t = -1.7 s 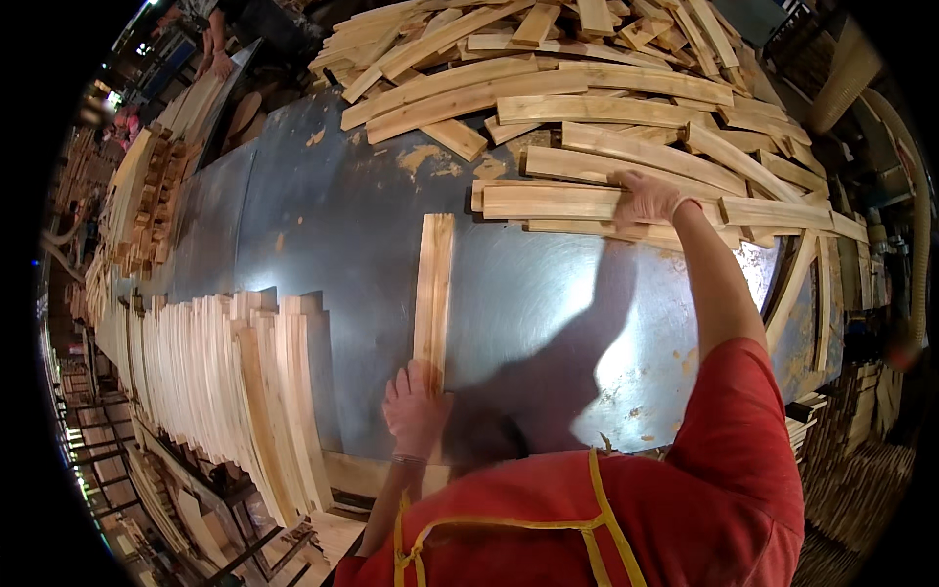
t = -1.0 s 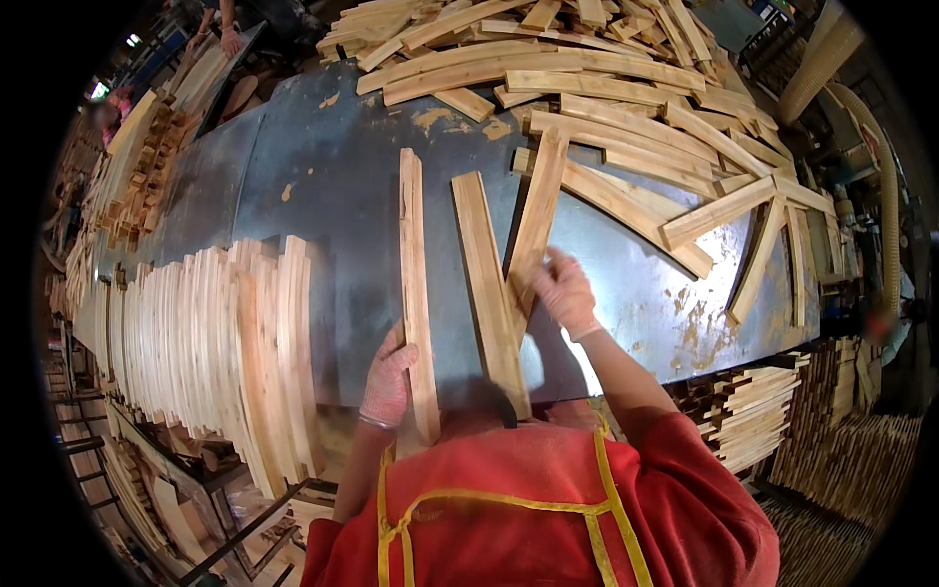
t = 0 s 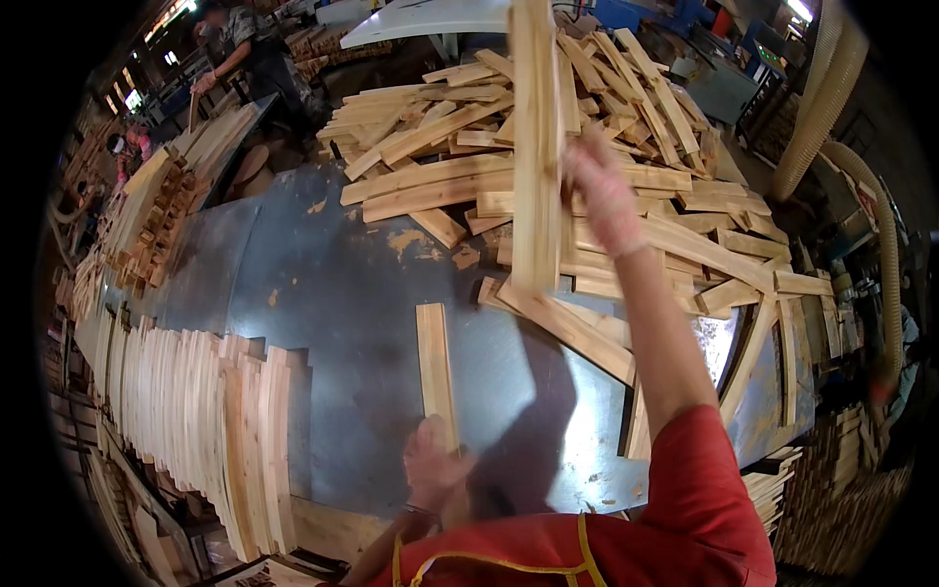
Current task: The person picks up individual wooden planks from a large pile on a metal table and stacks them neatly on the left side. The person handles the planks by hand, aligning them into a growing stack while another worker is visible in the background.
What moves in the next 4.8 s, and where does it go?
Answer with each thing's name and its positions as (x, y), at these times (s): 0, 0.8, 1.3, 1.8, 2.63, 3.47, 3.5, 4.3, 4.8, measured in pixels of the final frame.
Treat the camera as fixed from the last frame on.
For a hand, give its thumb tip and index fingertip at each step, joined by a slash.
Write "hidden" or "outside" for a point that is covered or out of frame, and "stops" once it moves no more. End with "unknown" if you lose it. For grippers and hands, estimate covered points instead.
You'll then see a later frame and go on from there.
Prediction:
wooden plank: (439, 404) (346, 422) (289, 447) hidden hidden hidden hidden hidden hidden
wooden plank: (640, 418) (498, 423) (402, 434) (392, 407) (287, 451) hidden hidden hidden hidden
wooden plank: hidden (568, 300) (507, 350) (533, 300) (330, 442) (304, 456) (304, 456) hidden hidden
wooden plank: (572, 330) (572, 330) (572, 330) (572, 330) (494, 430) (433, 407) (433, 411) (296, 460) hidden
wooden plank: hidden hidden hidden (758, 300) (758, 300) (626, 355) (616, 359) (310, 465) (313, 465)
wooden plank: hidden hidden (662, 357) (662, 357) (662, 357) (662, 357) (662, 357) (637, 368) (460, 437)
left hand: (467, 456)/(437, 419) (356, 479)/(339, 450) (363, 478)/(334, 445) (377, 481)/(366, 472) (340, 493)/(328, 476) (428, 468)/(407, 430) (428, 470)/(413, 435) (320, 500)/(287, 473) (441, 474)/(419, 432)
right hand: (562, 175)/(575, 151) (503, 424)/(511, 399) (446, 407)/(445, 369) (544, 344)/(563, 307) (498, 424)/(515, 399) (612, 342)/(645, 320) (605, 350)/(637, 327) (616, 370)/(645, 360) (524, 384)/(527, 361)

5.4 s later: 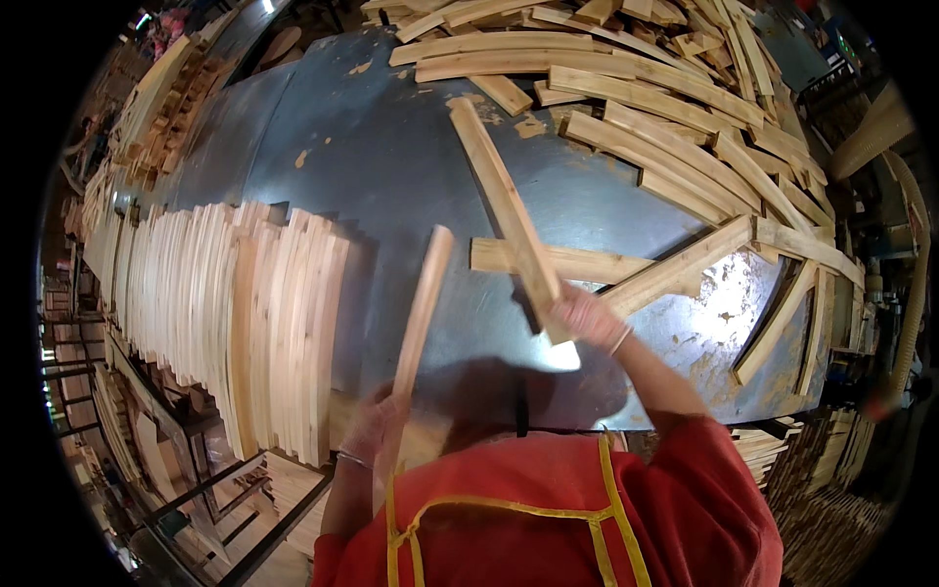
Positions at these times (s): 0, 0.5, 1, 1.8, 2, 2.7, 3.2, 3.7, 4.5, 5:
wooden plank: (415, 345) (327, 344) hidden hidden hidden hidden hidden hidden hidden hidden
wooden plank: (509, 213) (387, 306) (343, 342) hidden hidden hidden hidden hidden hidden hidden
wooden plank: (565, 263) (565, 263) (572, 265) (404, 320) (386, 333) (354, 332) hidden hidden hidden hidden
wooden plank: (675, 269) (675, 269) (675, 269) (559, 265) (548, 272) (371, 326) (370, 347) hidden hidden hidden
wooden plank: (807, 247) (807, 247) (807, 247) (559, 238) (527, 248) (619, 199) (569, 303) (524, 278) (390, 374) hidden
wooden plank: hidden hidden hidden hidden (696, 224) (696, 224) (733, 259) (641, 306) (411, 379) hidden
wooden plank: hidden hidden hidden hidden hidden hidden (823, 243) (823, 243) (823, 243) (614, 241)
left hand: (402, 393)/(408, 383) (379, 365)/(357, 342) (476, 375)/(452, 325) (398, 438)/(378, 414) (384, 440)/(386, 422) (366, 402)/(343, 375) (499, 384)/(484, 334) (475, 380)/(463, 358) (384, 511)/(367, 481) (530, 349)/(515, 312)
right hand: (534, 310)/(525, 279) (495, 369)/(494, 335) (587, 298)/(576, 269) (580, 275)/(588, 219) (552, 286)/(555, 226) (525, 241)/(530, 207) (635, 260)/(647, 227) (621, 283)/(628, 268) (498, 313)/(502, 284) (617, 282)/(618, 267)

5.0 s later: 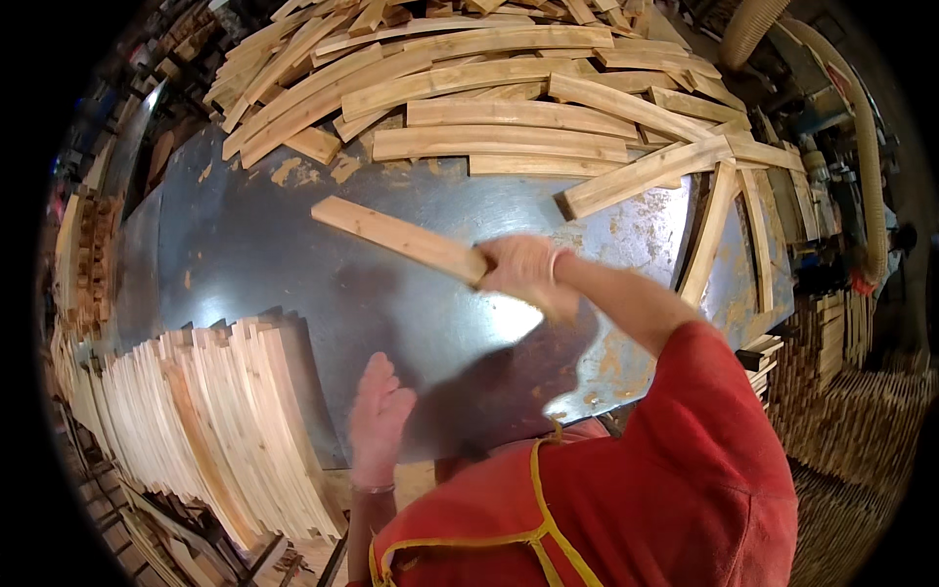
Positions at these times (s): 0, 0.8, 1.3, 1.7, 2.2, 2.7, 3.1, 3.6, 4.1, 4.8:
wooden plank: (440, 255) (296, 440) (303, 426) hidden hidden hidden hidden hidden hidden hidden
wooden plank: (646, 176) (646, 176) (558, 224) (515, 286) (409, 350) (297, 454) hidden hidden hidden hidden
wooden plank: hidden (669, 203) (669, 203) (593, 151) (424, 380) (315, 436) (318, 429) hidden hidden hidden
wooden plank: (710, 235) (710, 235) (710, 235) (710, 235) (710, 235) (710, 235) (709, 232) (591, 304) (461, 341) (318, 424)
wooden plank: hidden hidden hidden hidden hidden hidden (708, 167) (660, 265) (570, 288) (329, 435)
left hand: (396, 394)/(378, 360) (369, 476)/(325, 452) (425, 432)/(386, 391) (455, 389)/(427, 345) (433, 445)/(424, 422) (379, 492)/(334, 475) (422, 462)/(394, 432) (550, 396)/(538, 344) (459, 439)/(440, 412) (364, 481)/(333, 463)
right hand: (481, 287)/(486, 266) (320, 445)/(326, 416) (507, 291)/(491, 268) (587, 170)/(581, 139) (437, 341)/(440, 335) (348, 433)/(340, 421) (658, 259)/(684, 248) (624, 309)/(620, 260) (579, 295)/(572, 279) (357, 428)/(352, 392)

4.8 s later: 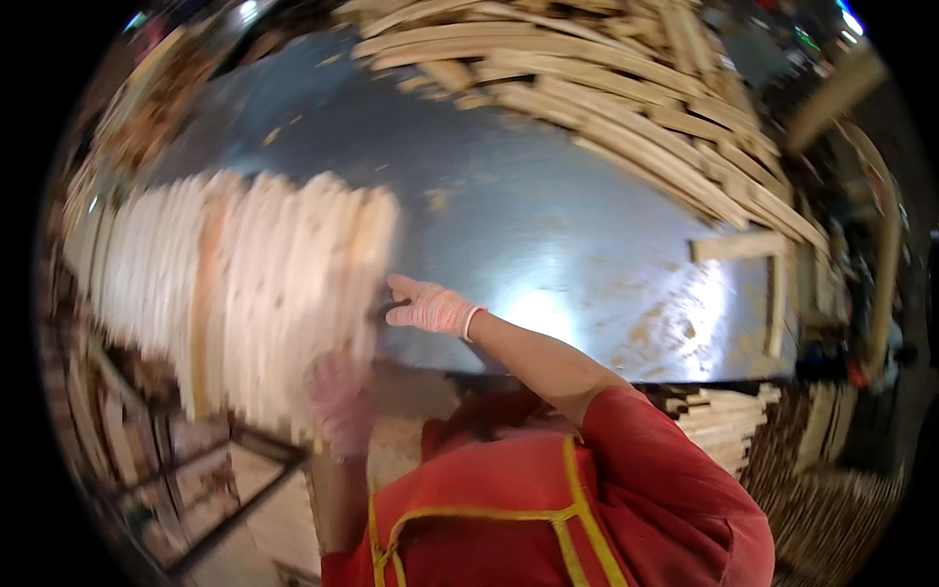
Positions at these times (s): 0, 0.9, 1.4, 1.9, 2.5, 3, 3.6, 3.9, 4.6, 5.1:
wooden plank: (738, 247) (563, 302) (470, 316) (421, 299) (360, 303) hidden hidden hidden hidden hidden
wooden plank: hidden (703, 168) (596, 223) (423, 298) (398, 303) (410, 292) hidden hidden hidden hidden
wooden plank: hidden hidden (741, 230) (741, 230) (747, 232) (670, 257) (487, 277) (364, 369) hidden hidden
wooden plank: hidden hidden hidden hidden (778, 202) (719, 182) (555, 267) (394, 347) hidden hidden
bundle of wooden planks: hidden hidden hidden hidden hidden hidden (364, 332) (372, 331) (435, 303) (439, 241)
left hand: (363, 388)/(341, 355) (554, 324)/(557, 272) (467, 382)/(464, 370) (421, 406)/(394, 372) (434, 378)/(411, 338) (562, 331)/(565, 277) (483, 379)/(464, 371) (335, 422)/(320, 415) (377, 338)/(357, 338) (411, 247)/(351, 241)
right hand: (394, 314)/(397, 286) (642, 186)/(650, 146) (588, 226)/(587, 197) (413, 292)/(434, 292) (683, 247)/(685, 225) (685, 187)/(697, 153) (555, 236)/(551, 243) (417, 310)/(418, 295) (472, 247)/(483, 228) (497, 206)/(501, 187)

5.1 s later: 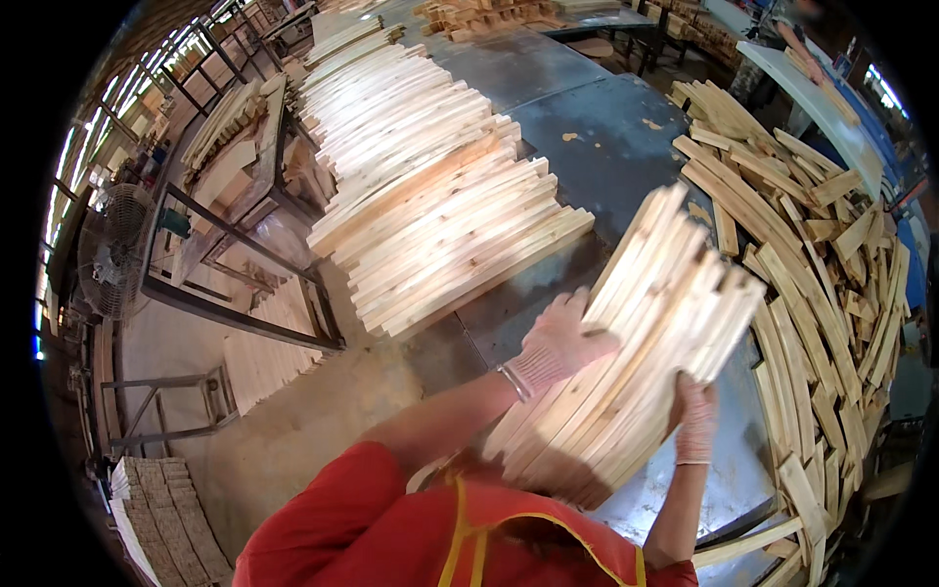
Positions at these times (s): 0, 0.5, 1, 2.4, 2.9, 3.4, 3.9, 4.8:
bundle of wooden planks: (628, 352) (598, 386) (553, 371) (417, 148) (454, 171) hidden hidden hidden
pair of wooden planks: hidden hidden hidden hidden (727, 366) (770, 466) (713, 414) (524, 289)
left hand: (619, 345)/(579, 288) (549, 351)/(564, 294) (481, 330)/(489, 318) (379, 109)/(372, 117) (392, 222)/(399, 183) (431, 269)/(433, 220) (561, 417)/(589, 360) (449, 356)/(464, 307)
right hand: (687, 374)/(696, 360) (662, 431)/(673, 408) (584, 430)/(596, 420) (395, 132)/(406, 150) (447, 257)/(461, 251) (747, 456)/(747, 471) (608, 393)/(622, 387) (496, 307)/(511, 299)

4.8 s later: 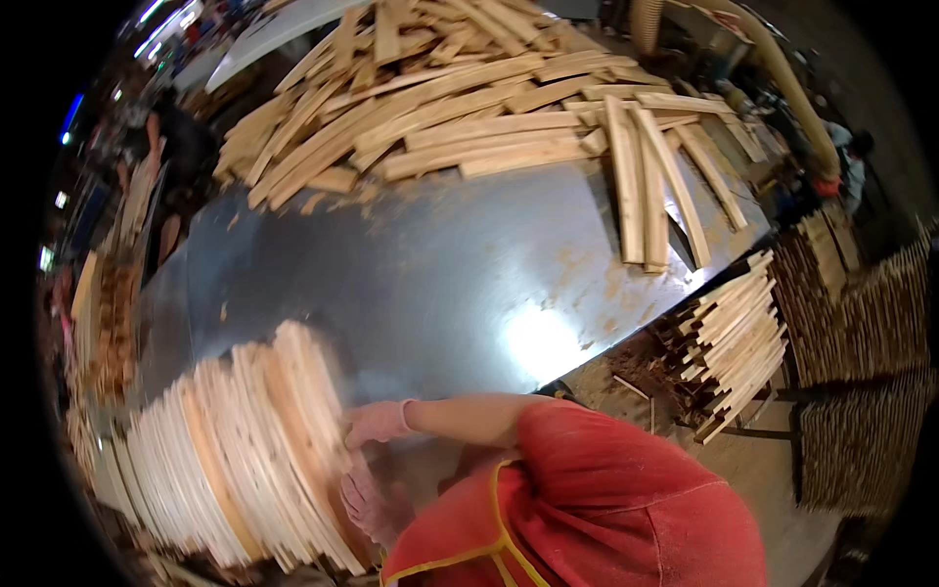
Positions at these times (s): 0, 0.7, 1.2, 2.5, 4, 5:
wooden plank: (627, 183) (627, 183) (542, 208) hidden hidden hidden
wooden plank: (651, 191) (645, 203) (542, 246) (497, 256) (355, 385) hidden
wooden plank: (676, 183) (676, 183) (676, 183) (676, 183) (676, 183) (440, 354)
wooden plank: hidden hidden hidden (534, 123) (474, 182) (485, 237)
left hand: (399, 484)/(352, 466) (531, 317)/(517, 277) (504, 295)/(477, 267) (490, 339)/(462, 298) (439, 424)/(400, 392) (474, 404)/(462, 397)
right hand: (353, 438)/(351, 420) (637, 179)/(641, 189) (526, 269)/(513, 256) (553, 171)/(565, 146) (568, 279)/(545, 259) (516, 269)/(507, 252)

